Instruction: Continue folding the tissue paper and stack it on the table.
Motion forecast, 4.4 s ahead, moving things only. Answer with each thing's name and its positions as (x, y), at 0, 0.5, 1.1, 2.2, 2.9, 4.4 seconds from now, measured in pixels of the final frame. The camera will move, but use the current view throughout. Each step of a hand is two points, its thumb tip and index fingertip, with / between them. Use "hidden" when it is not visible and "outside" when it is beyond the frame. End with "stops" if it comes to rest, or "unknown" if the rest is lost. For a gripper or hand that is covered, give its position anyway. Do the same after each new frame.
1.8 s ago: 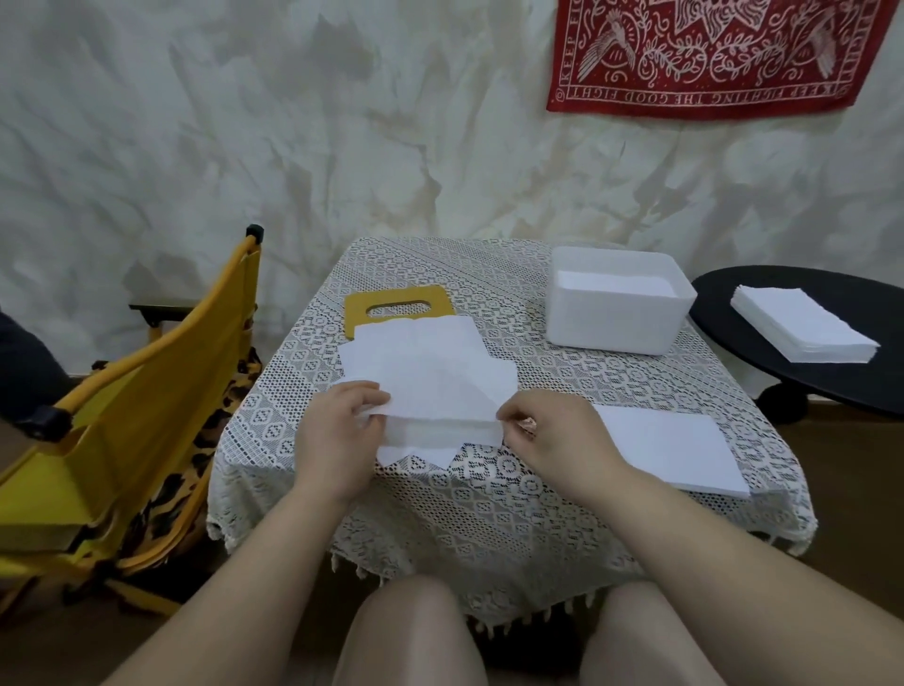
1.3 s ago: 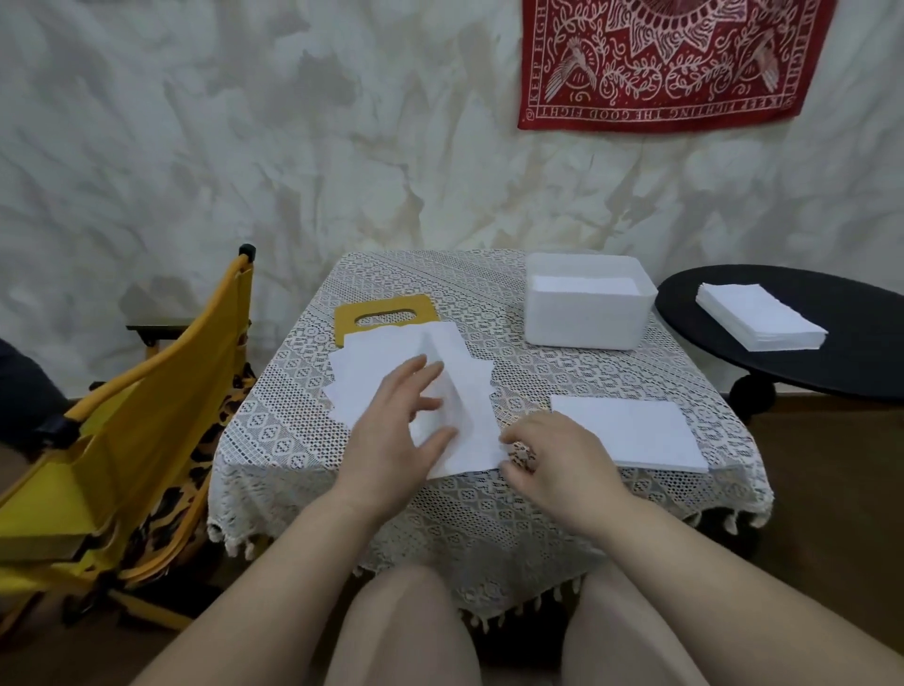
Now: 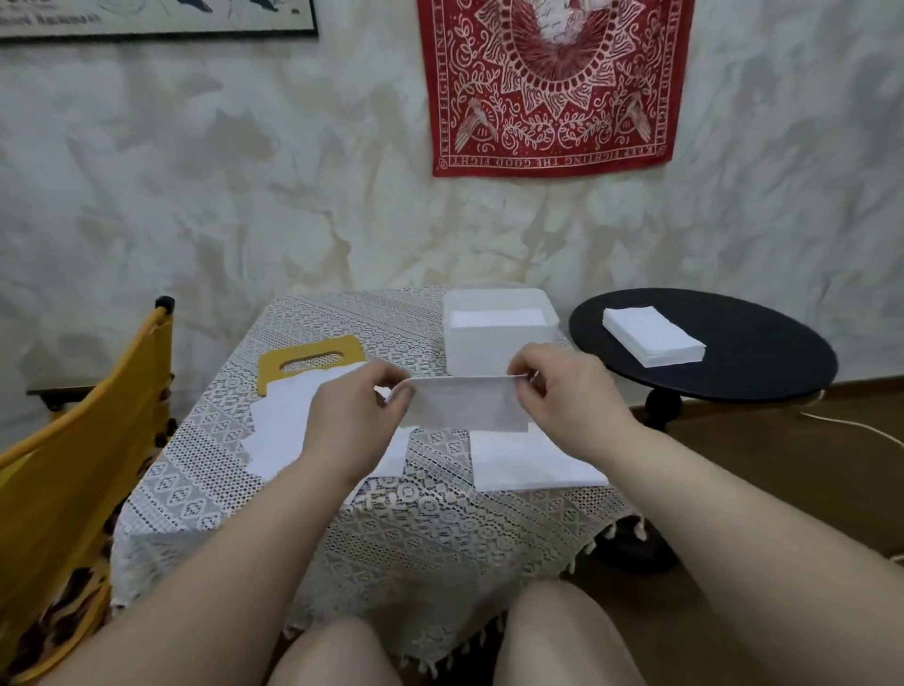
white tissue sheet: (460, 402) (536, 444) (531, 451) (535, 453) (535, 451) (543, 452)
left hand: (408, 381)/(413, 379) (490, 463)/(494, 452) (490, 484)/(489, 467) (482, 479)/(483, 467) (488, 481)/(486, 468) (321, 490)/(309, 466)
right hand: (521, 378)/(511, 375) (603, 479)/(596, 465) (598, 483)/(592, 475) (593, 481)/(596, 461) (594, 485)/(598, 478) (411, 458)/(407, 434)

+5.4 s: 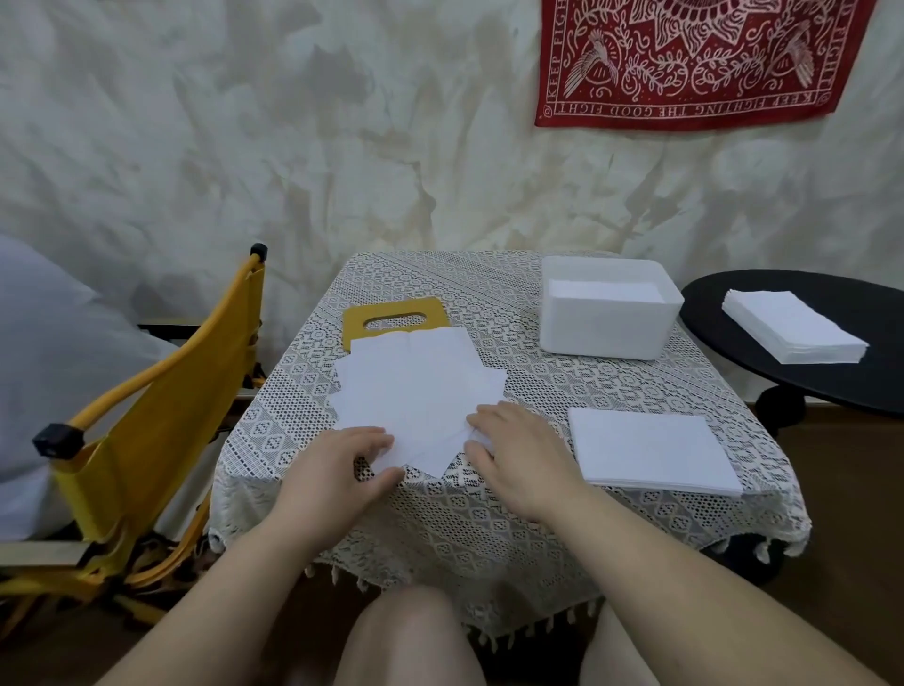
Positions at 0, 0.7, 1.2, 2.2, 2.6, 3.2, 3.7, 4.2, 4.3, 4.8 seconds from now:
white tissue sheet: (412, 400) (406, 402) (387, 406) (441, 428) (442, 428) (469, 420) (618, 329) (641, 437) (641, 437) (645, 445)
left hand: (403, 466)/(393, 431) (394, 450)/(395, 458) (386, 451)/(384, 438) (418, 501)/(418, 447) (448, 458)/(447, 441) (417, 414)/(423, 409) (544, 332)/(551, 323) (583, 470)/(591, 458) (585, 476)/(593, 464) (589, 471)/(584, 445)
right hand: (468, 434)/(464, 407) (427, 443)/(430, 413) (432, 417)/(430, 414) (500, 459)/(480, 408) (459, 453)/(448, 435) (520, 404)/(512, 406) (709, 336)/(699, 328) (725, 480)/(711, 461) (724, 478)/(713, 461) (729, 492)/(726, 461)

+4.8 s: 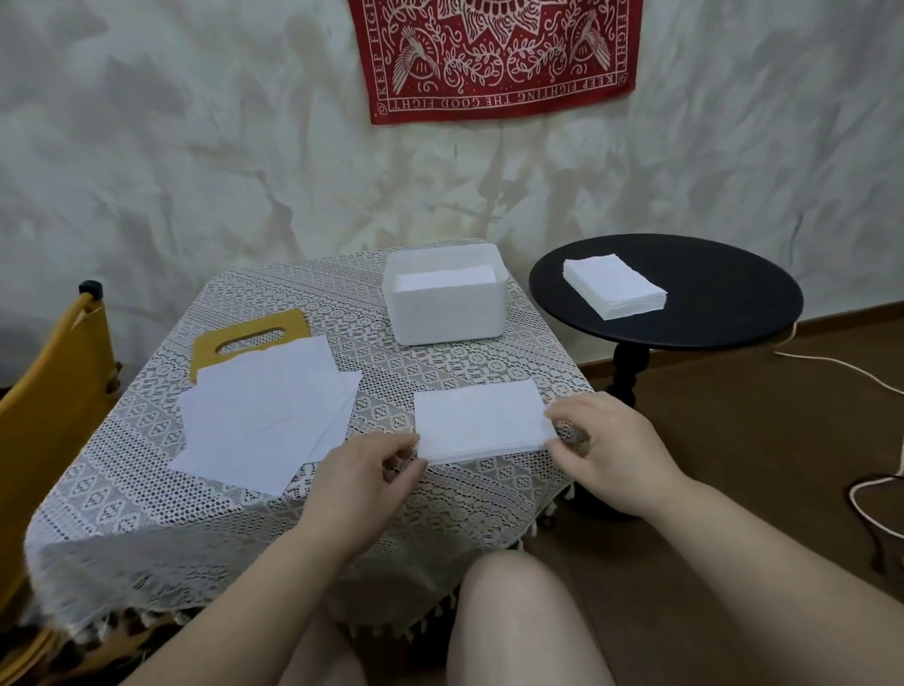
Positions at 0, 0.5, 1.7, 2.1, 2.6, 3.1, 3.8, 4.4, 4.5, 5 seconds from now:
white tissue sheet: (266, 366) (266, 366) (266, 366) (266, 366) (266, 366) (266, 366) (253, 386) (259, 428) (292, 420) (288, 439)
left hand: (422, 455)/(420, 431) (424, 455)/(426, 447) (442, 469)/(449, 458) (438, 470)/(447, 457) (314, 448)/(318, 428) (203, 423)/(187, 392) (189, 414)/(183, 397) (189, 440)/(161, 393) (224, 432)/(213, 383) (220, 460)/(244, 427)
right hand: (549, 446)/(546, 418) (546, 452)/(551, 441) (526, 460)/(516, 441) (547, 454)/(544, 447) (434, 454)/(433, 445) (259, 404)/(270, 377) (252, 401)/(250, 400) (316, 431)/(311, 412) (326, 422)/(318, 397) (267, 473)/(273, 451)

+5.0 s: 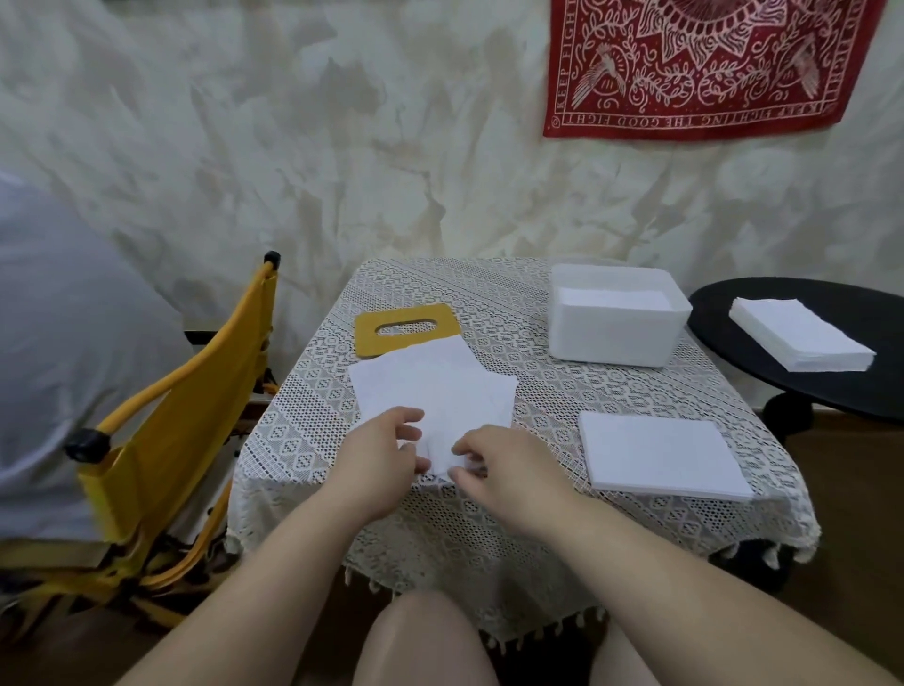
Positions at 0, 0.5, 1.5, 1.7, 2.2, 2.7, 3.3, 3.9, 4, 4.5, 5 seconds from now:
white tissue sheet: (452, 429) (445, 435) (647, 314) (651, 429) (647, 446) stops
left hand: (402, 436)/(422, 410) (434, 441)/(446, 410) (596, 350)/(601, 347) (599, 459)/(606, 453) (597, 487)/(603, 477) (600, 485)/(601, 475) (605, 476)/(597, 478) (619, 455)/(617, 434) (615, 459)/(603, 432) (621, 479)/(595, 447) (614, 474)/(598, 452)
right hand: (450, 459)/(449, 438) (461, 436)/(452, 435) (746, 359)/(739, 351) (742, 475)/(733, 461) (737, 491)/(731, 478) (738, 497)/(733, 483) (730, 513)/(736, 500) (725, 479)/(714, 474) (735, 475)/(728, 478) (727, 489)/(732, 467) (729, 519)/(736, 501)

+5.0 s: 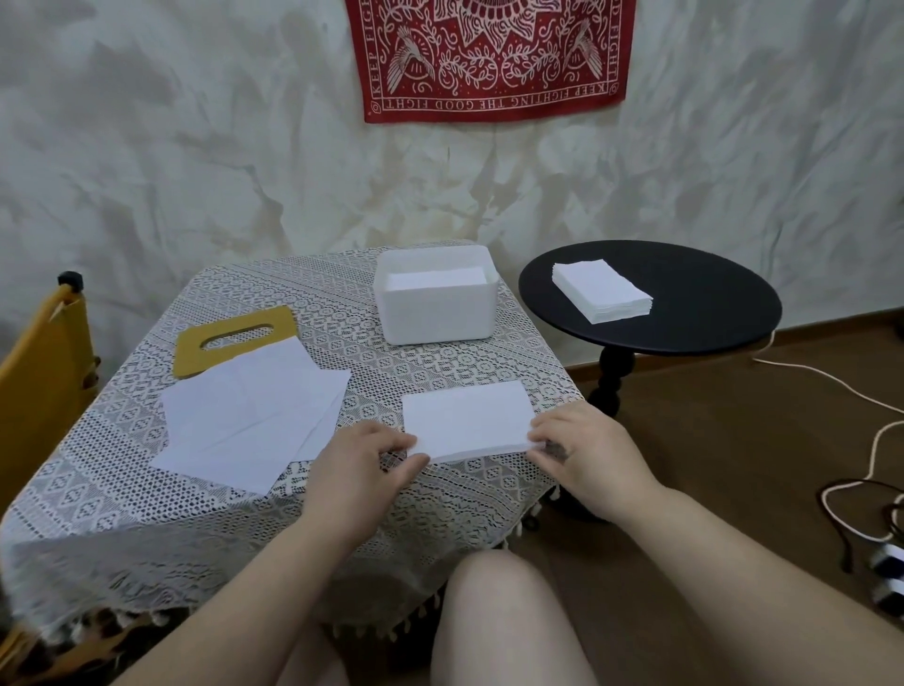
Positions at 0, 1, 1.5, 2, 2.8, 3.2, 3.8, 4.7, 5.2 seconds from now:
white tissue sheet: (240, 376) (240, 376) (232, 391) (240, 429) (285, 437) (292, 442) (287, 443) (466, 393) (468, 412)
left hand: (425, 449)/(416, 431) (208, 440)/(194, 411) (180, 440)/(186, 428) (199, 478)/(220, 462) (226, 460)/(196, 404) (252, 474)/(252, 451) (229, 460)/(234, 453) (409, 421)/(415, 412) (416, 451)/(423, 441)
right hand: (532, 467)/(533, 450) (242, 413)/(255, 380) (240, 419)/(256, 395) (280, 475)/(275, 438) (339, 437)/(333, 388) (298, 467)/(310, 446) (318, 434)/(315, 430) (533, 408)/(520, 397) (537, 438)/(527, 427)

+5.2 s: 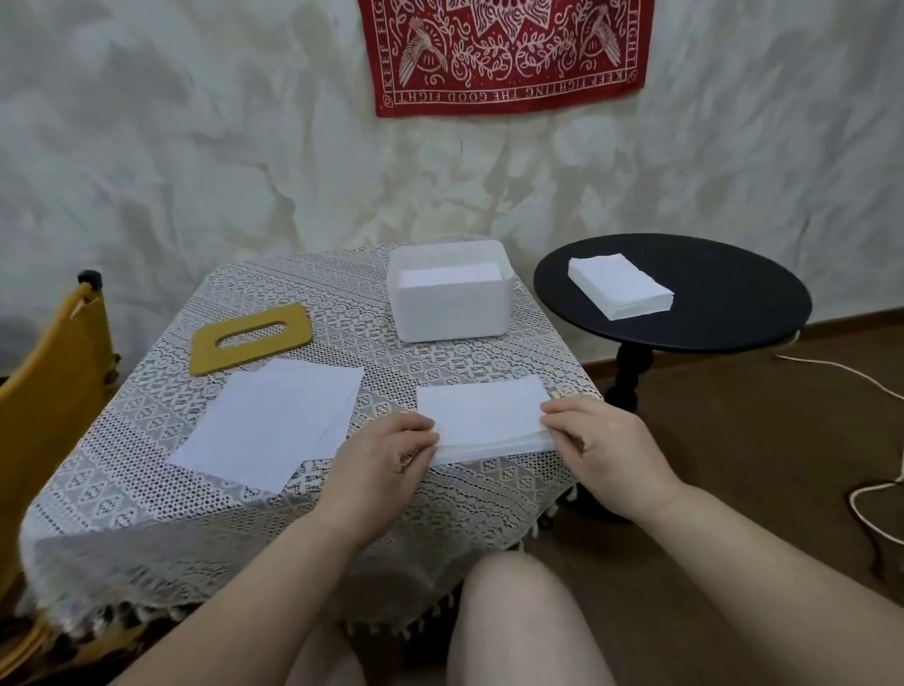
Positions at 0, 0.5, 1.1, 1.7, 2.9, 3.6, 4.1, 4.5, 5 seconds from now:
white tissue sheet: (268, 423) (268, 423) (268, 423) (268, 423) (268, 423) (240, 425) (251, 457) (256, 435) (256, 437)
left hand: (430, 451)/(438, 441) (432, 456)/(429, 429) (426, 457)/(429, 443) (434, 452)/(424, 435) (282, 497)/(269, 462) (258, 491)/(254, 456) (216, 510)/(217, 496) (197, 457)/(180, 429) (218, 486)/(224, 469)
right hand: (554, 439)/(544, 427) (556, 451)/(549, 429) (550, 443)/(551, 432) (544, 455)/(556, 441) (309, 459)/(312, 436) (270, 470)/(271, 476) (338, 477)/(324, 469) (335, 422)/(339, 386) (311, 458)/(316, 441)

